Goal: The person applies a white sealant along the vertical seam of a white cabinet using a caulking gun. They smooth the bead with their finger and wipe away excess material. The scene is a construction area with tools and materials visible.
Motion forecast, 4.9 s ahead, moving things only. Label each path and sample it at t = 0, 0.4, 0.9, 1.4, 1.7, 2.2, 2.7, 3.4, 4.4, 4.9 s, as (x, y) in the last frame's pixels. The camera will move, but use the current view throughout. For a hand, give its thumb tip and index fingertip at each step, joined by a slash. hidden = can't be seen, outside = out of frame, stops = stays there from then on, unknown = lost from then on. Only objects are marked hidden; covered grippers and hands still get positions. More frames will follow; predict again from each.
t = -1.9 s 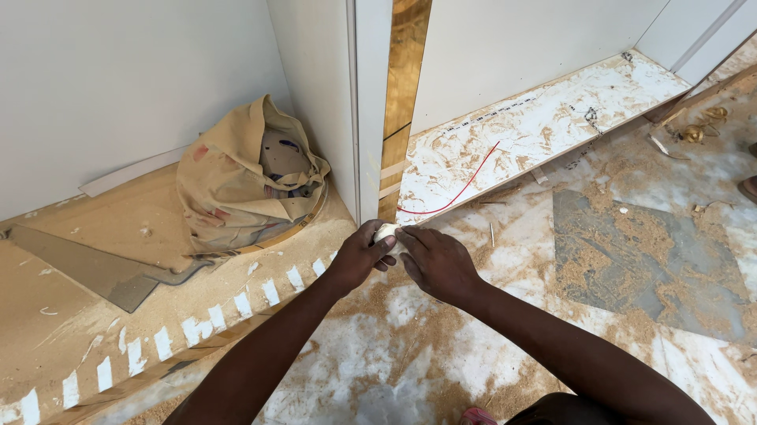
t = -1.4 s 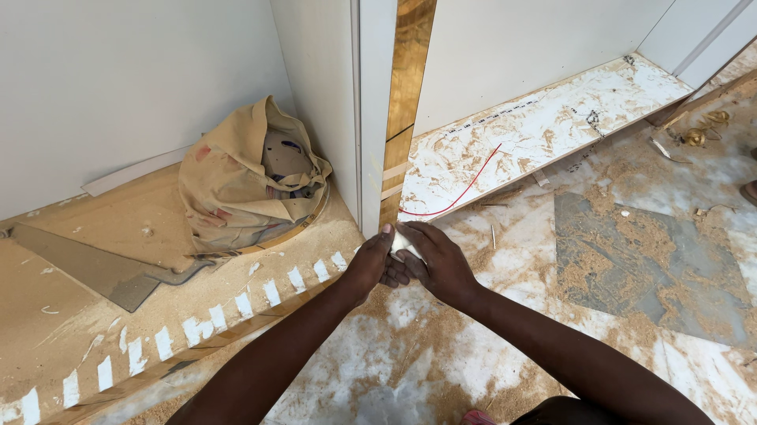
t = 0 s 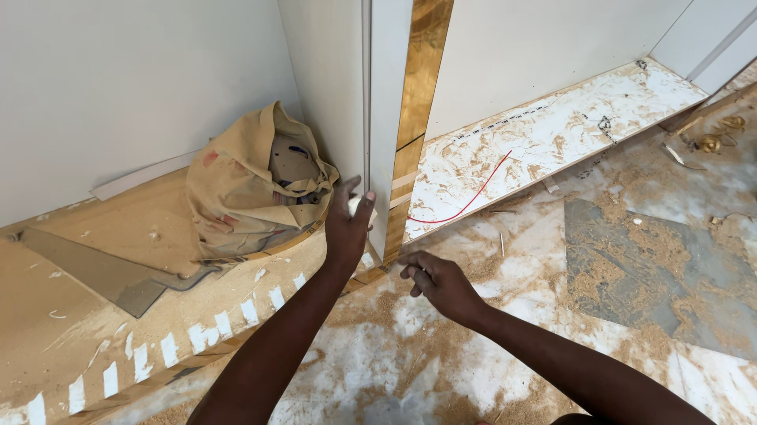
white ball of masking tape: (358, 209) (366, 206) (361, 192) (363, 221) (372, 230) (389, 240) (382, 239) (393, 239) (400, 258) (397, 236)
masking tape strip: (400, 199) (400, 199) (400, 199) (396, 203) (401, 200) (402, 201) (423, 188) (450, 218) (416, 230) hidden
left hand: (370, 197)/(361, 184) (383, 198)/(378, 187) (378, 186)/(372, 186) (379, 225)/(373, 223) (387, 231)/(381, 228) (406, 239)/(401, 235) (392, 240)/(391, 220) (404, 259)/(394, 205) (409, 281)/(411, 218) (410, 255)/(400, 222)
right hand: (411, 271)/(403, 262) (415, 278)/(405, 274) (406, 290)/(399, 287) (416, 258)/(410, 254) (412, 218)/(408, 222) (400, 211)/(408, 211) (434, 195)/(435, 191) (455, 233)/(451, 217) (435, 260)/(411, 235) (426, 256)/(418, 226)

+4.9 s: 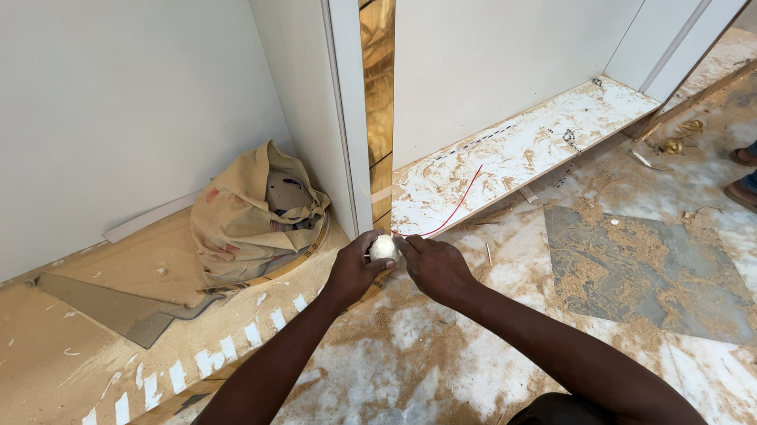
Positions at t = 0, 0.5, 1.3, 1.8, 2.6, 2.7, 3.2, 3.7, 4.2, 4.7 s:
white ball of masking tape: (382, 248) (387, 248) (388, 240) (399, 245) (346, 195) stops
left hand: (395, 264)/(385, 235) (390, 250)/(386, 236) (380, 230)/(391, 239) (386, 231)/(401, 243) (357, 195)/(354, 198) (354, 188)/(350, 188) (360, 182)/(355, 172) (364, 185)/(361, 184) (355, 182)/(351, 179) (360, 188)/(354, 187)
right hand: (410, 264)/(400, 236) (395, 268)/(396, 233) (400, 254)/(398, 242) (400, 241)/(398, 229) (406, 160)/(407, 157) (407, 152)/(406, 152) (397, 211)/(401, 202) (385, 223)/(391, 215) (379, 225)/(378, 209) (388, 228)/(388, 216)

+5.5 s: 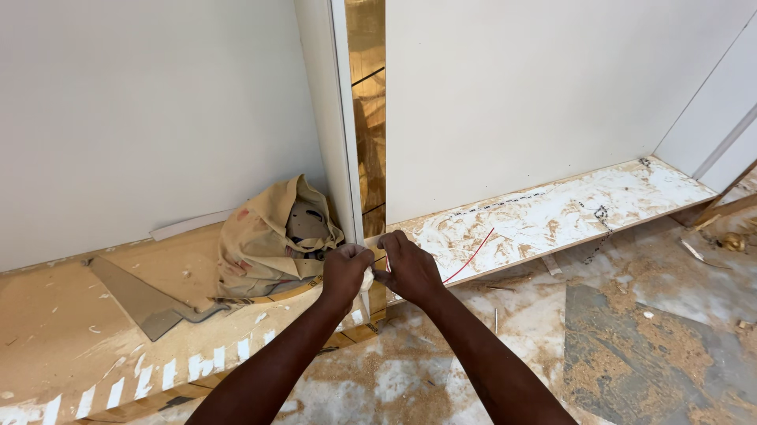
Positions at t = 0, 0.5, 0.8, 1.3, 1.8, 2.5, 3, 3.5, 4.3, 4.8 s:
white ball of masking tape: (365, 279) (397, 281) (403, 272) (424, 262) (440, 223) (444, 207) (432, 193) (418, 183) (431, 192) (408, 197)
masking tape strip: (371, 241) (404, 253) (415, 244) (426, 214) (481, 183) (457, 184) (476, 202) (429, 198) hidden hidden
left hand: (370, 256)/(371, 263) (403, 263)/(402, 270) (408, 251)/(409, 252) (433, 251)/(432, 234) (449, 234)/(433, 199) (452, 230)/(427, 150) (442, 212)/(430, 173) (405, 180)/(420, 174) (443, 205)/(434, 177) (412, 190)/(426, 167)
right hand: (377, 273)/(384, 245) (404, 261)/(403, 245) (408, 250)/(407, 240) (437, 228)/(435, 219) (477, 185)/(472, 183) (490, 205)/(462, 177) (482, 208)/(456, 184) (426, 221)/(429, 171) (450, 183)/(430, 176) (427, 185)/(417, 189)

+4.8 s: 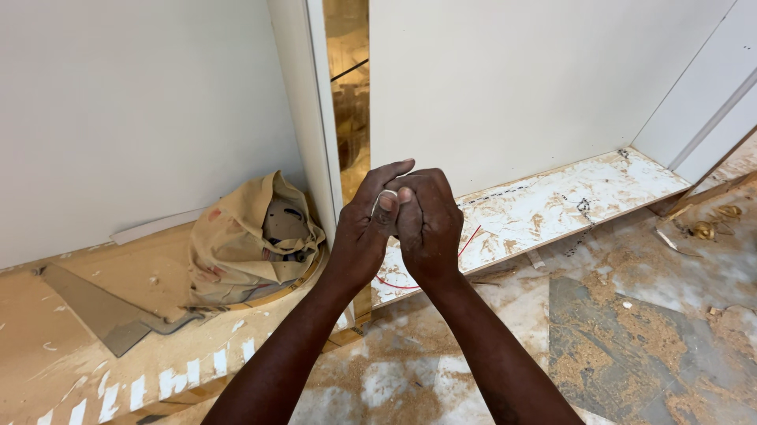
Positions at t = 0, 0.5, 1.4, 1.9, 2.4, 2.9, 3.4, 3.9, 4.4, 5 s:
white ball of masking tape: (386, 201) (392, 193) (346, 211) (313, 216) (321, 138) (307, 123) (292, 107) outside outside (305, 1)
left hand: (390, 196)/(405, 166) (374, 182)/(363, 141) (349, 190)/(359, 182) (325, 202)/(318, 156) (360, 126)/(324, 109) (365, 138)/(326, 121) (317, 99)/(301, 83) outside outside outside
right hand: (407, 187)/(396, 191) (370, 184)/(375, 175) (370, 168)/(393, 138) (333, 167)/(361, 143) (333, 182)/(365, 163) (365, 41)/outside outside outside outside outside

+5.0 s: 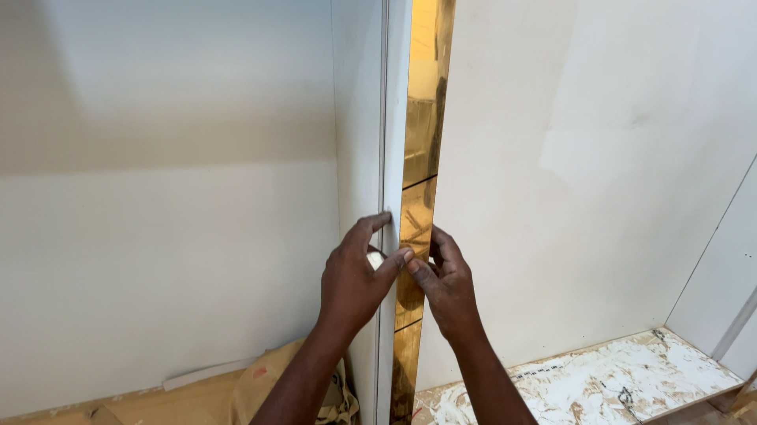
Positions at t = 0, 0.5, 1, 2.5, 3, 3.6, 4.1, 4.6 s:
white ball of masking tape: (375, 260) (372, 352) (369, 389) hidden hidden hidden hidden hidden
left hand: (411, 253)/(384, 216) (402, 341)/(379, 307) (394, 381)/(374, 352) outside/(367, 423) outside outside outside outside
right hand: (407, 257)/(419, 225) (403, 344)/(409, 316) (406, 366)/(408, 354) outside outside outside outside outside

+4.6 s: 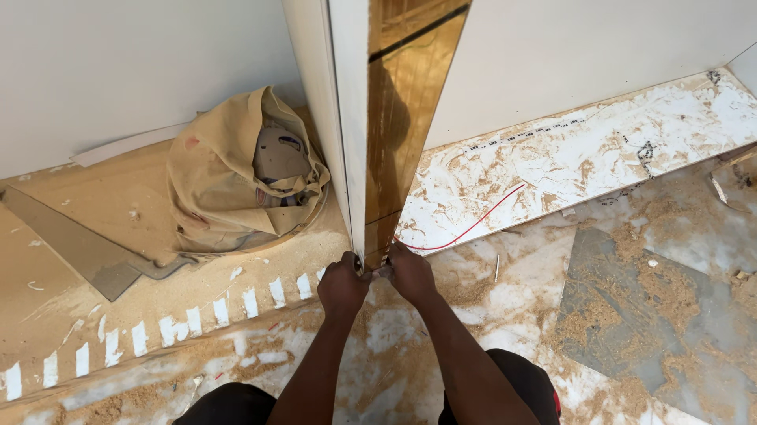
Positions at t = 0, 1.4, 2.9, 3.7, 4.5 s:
left hand: (374, 275)/(353, 269) (371, 243)/(354, 228) unknown
right hand: (380, 273)/(387, 255) (378, 233)/(396, 220) unknown

